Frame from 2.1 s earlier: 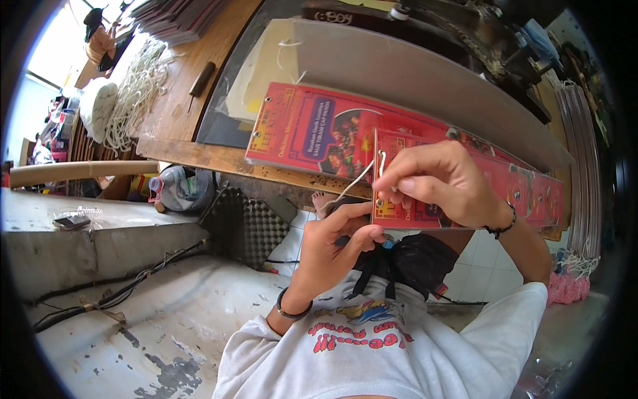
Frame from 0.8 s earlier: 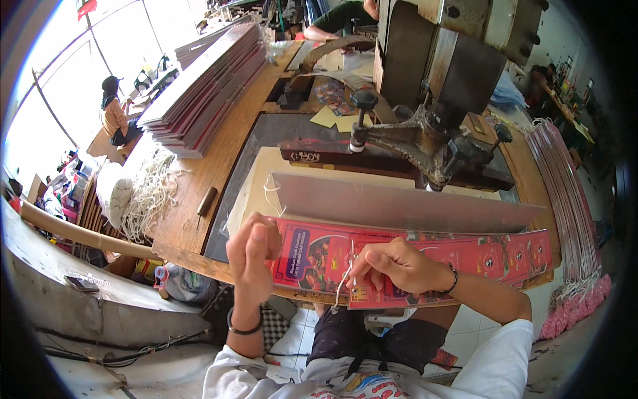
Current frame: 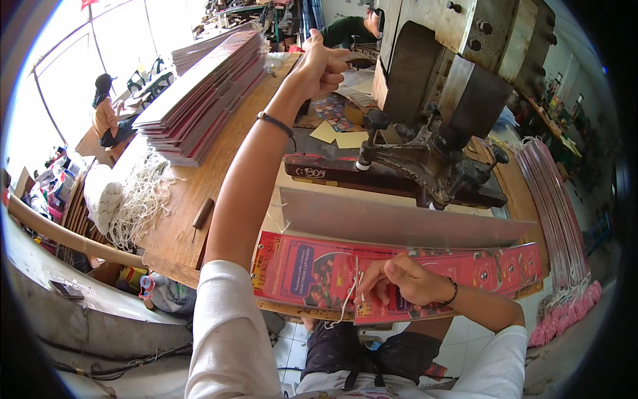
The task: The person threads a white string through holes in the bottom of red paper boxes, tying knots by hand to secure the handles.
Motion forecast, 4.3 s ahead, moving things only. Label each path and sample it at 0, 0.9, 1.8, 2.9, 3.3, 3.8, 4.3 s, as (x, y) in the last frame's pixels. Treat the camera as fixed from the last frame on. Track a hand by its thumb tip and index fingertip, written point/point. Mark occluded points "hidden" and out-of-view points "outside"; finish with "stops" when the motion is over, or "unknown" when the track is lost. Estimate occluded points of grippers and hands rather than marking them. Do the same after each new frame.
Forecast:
red printed card strip: (459, 281) (450, 279) (451, 277) (445, 274) (439, 273) (435, 269) (436, 268)
white string: (352, 289) (351, 290) (355, 287) (353, 289) (370, 279) (362, 277) (377, 258)
left hand: (315, 29)/(348, 53) (307, 118)/(288, 148) (328, 48)/(342, 73) (334, 316)/(354, 284) (350, 309)/(364, 271) (349, 268)/(358, 255) (346, 306)/(352, 294)
right hand: (386, 263)/(359, 290) (363, 300)/(360, 293) (365, 293)/(360, 284) (374, 277)/(373, 266) (370, 301)/(370, 297) (367, 295)/(358, 286) (375, 288)/(370, 283)

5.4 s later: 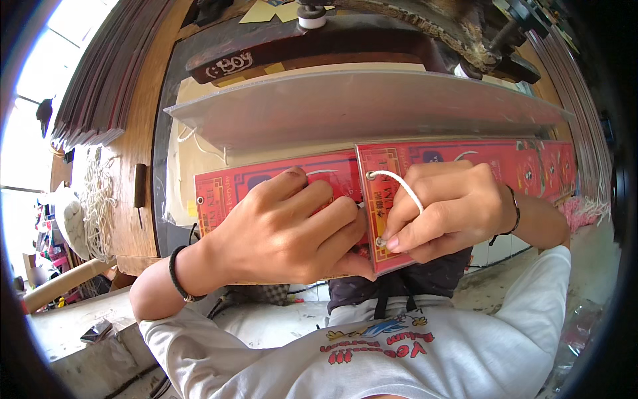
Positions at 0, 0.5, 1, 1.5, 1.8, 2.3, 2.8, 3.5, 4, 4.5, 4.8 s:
red printed card strip: (483, 180) (482, 184) (490, 176) (492, 184) (485, 180) (481, 178) (484, 181) (501, 168) (498, 172) stops
white string: (404, 186) (404, 192) (419, 193) (417, 220) (394, 200) (376, 190) (388, 184) (408, 163) (410, 166) (392, 179) (387, 177)
left hand: (353, 266)/(340, 224) (348, 274)/(347, 230) (364, 274)/(379, 251) (362, 266)/(369, 256) (340, 242)/(347, 234) (323, 225)/(351, 200) (357, 248)/(360, 210) (363, 235)/(373, 201) (366, 215)/(383, 210) (371, 238)/(382, 232) (366, 231)/(378, 225)
right hand: (400, 256)/(398, 246) (403, 265)/(394, 253) (409, 276)/(398, 244) (417, 285)/(399, 275) (408, 263)/(403, 247) (403, 263)/(386, 221) (397, 262)/(387, 217) (427, 248)/(433, 269) (421, 260)/(449, 301) (416, 263)/(452, 278) (413, 261)/(415, 197)

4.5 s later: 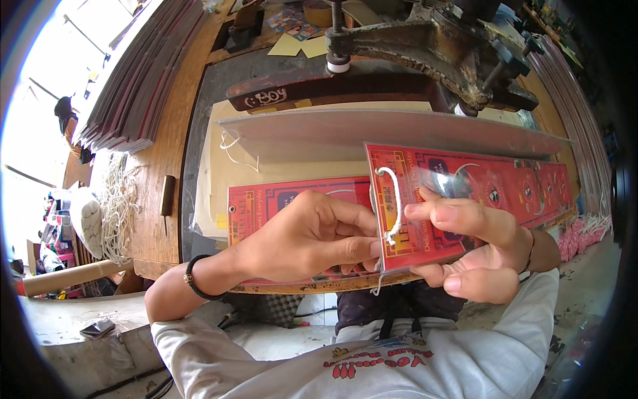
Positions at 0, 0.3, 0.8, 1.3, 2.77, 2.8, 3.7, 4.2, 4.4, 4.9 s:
white string: (398, 201) (394, 200) (392, 196) (392, 194) (390, 200) (390, 200) (386, 204) (390, 198) (385, 203) (378, 208)
left hand: (379, 249)/(389, 246) (376, 243)/(386, 241) (374, 232)/(382, 234) (378, 228)/(387, 229) (374, 234)/(379, 235) (374, 234)/(379, 235) (349, 232)/(349, 230) (364, 231)/(370, 229) (345, 233)/(355, 232) (322, 234)/(329, 234)
right hand: (417, 272)/(445, 276) (415, 270)/(414, 214) (420, 247)/(403, 226) (410, 252)/(391, 222) (416, 262)/(426, 249) (417, 262)/(426, 249) (419, 271)/(422, 260) (417, 265)/(420, 252) (410, 261)/(394, 231) (403, 255)/(387, 222)

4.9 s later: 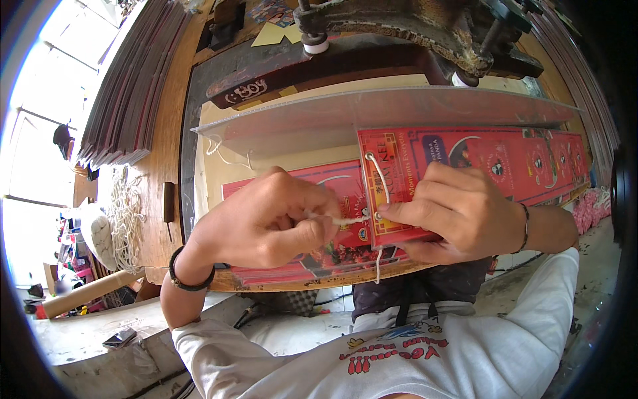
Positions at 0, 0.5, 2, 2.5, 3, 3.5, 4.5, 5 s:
red printed card strip: (484, 174) (485, 173) (493, 188) (494, 177) (494, 172) (502, 173) (497, 180) (518, 181)
white string: (379, 196) (381, 189) (365, 214) (365, 226) (355, 230) (384, 234) (353, 288) (347, 278)
left hand: (319, 228)/(329, 227) (350, 228)/(357, 223) (345, 242)/(338, 210) (315, 259)/(314, 253) (258, 300)/(260, 299) (398, 280)/(393, 255) (331, 302)/(329, 295) (330, 289)/(316, 281)
right hand: (411, 243)/(389, 211) (407, 248)/(388, 205) (403, 246)/(380, 209) (404, 253)/(386, 220) (407, 248)/(379, 226) (428, 256)/(404, 242) (377, 277)/(371, 273) (378, 269)/(376, 247)

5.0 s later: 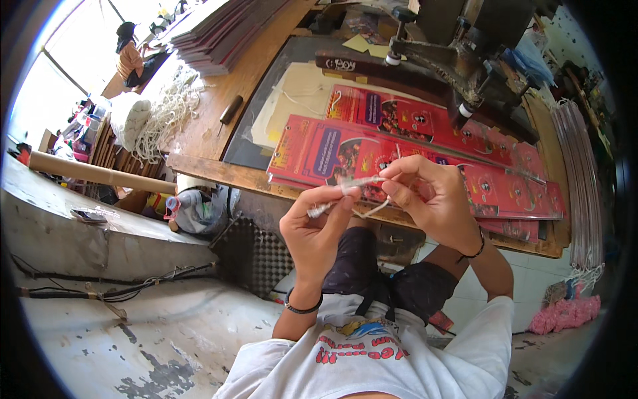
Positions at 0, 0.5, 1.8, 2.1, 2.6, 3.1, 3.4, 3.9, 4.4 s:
white string: (363, 192) (373, 174) (389, 172) (387, 172) (395, 164) (397, 165) (392, 164) (399, 158) (399, 159)
left hand: (346, 199)/(340, 188) (368, 167)/(369, 162) (384, 185)/(385, 175) (385, 182)/(386, 178) (383, 166)/(384, 160) (387, 165)/(389, 163) (381, 165)/(383, 154) (386, 162)/(386, 150) (390, 174)/(392, 167)
right hand: (387, 188)/(389, 176) (384, 178)/(386, 172) (392, 177)/(395, 169) (395, 182)/(394, 168) (403, 162)/(393, 140) (409, 159)/(407, 147) (407, 148)/(408, 139) (411, 147)/(416, 137) (410, 139)/(415, 131)

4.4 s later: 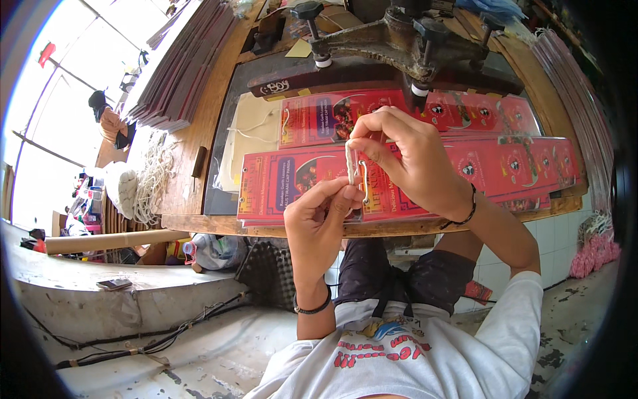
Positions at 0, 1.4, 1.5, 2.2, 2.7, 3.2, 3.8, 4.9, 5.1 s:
white string: (352, 172) (339, 196) (337, 195) (345, 182) (341, 180) (337, 179) (339, 199) (327, 186) (328, 189)
left hand: (349, 188)/(351, 179) (327, 179)/(333, 176) (328, 179)/(334, 176) (339, 179)/(333, 173) (340, 183)/(331, 183) (338, 187)/(331, 183) (333, 178)/(333, 167) (298, 171)/(303, 160) (306, 174)/(315, 171)
right hand: (353, 149)/(359, 136) (351, 194)/(340, 180) (351, 192)/(340, 178) (354, 178)/(350, 166) (350, 180)/(350, 170) (349, 178)/(346, 167) (343, 179)/(344, 170) (335, 198)/(336, 195) (333, 203)/(338, 199)

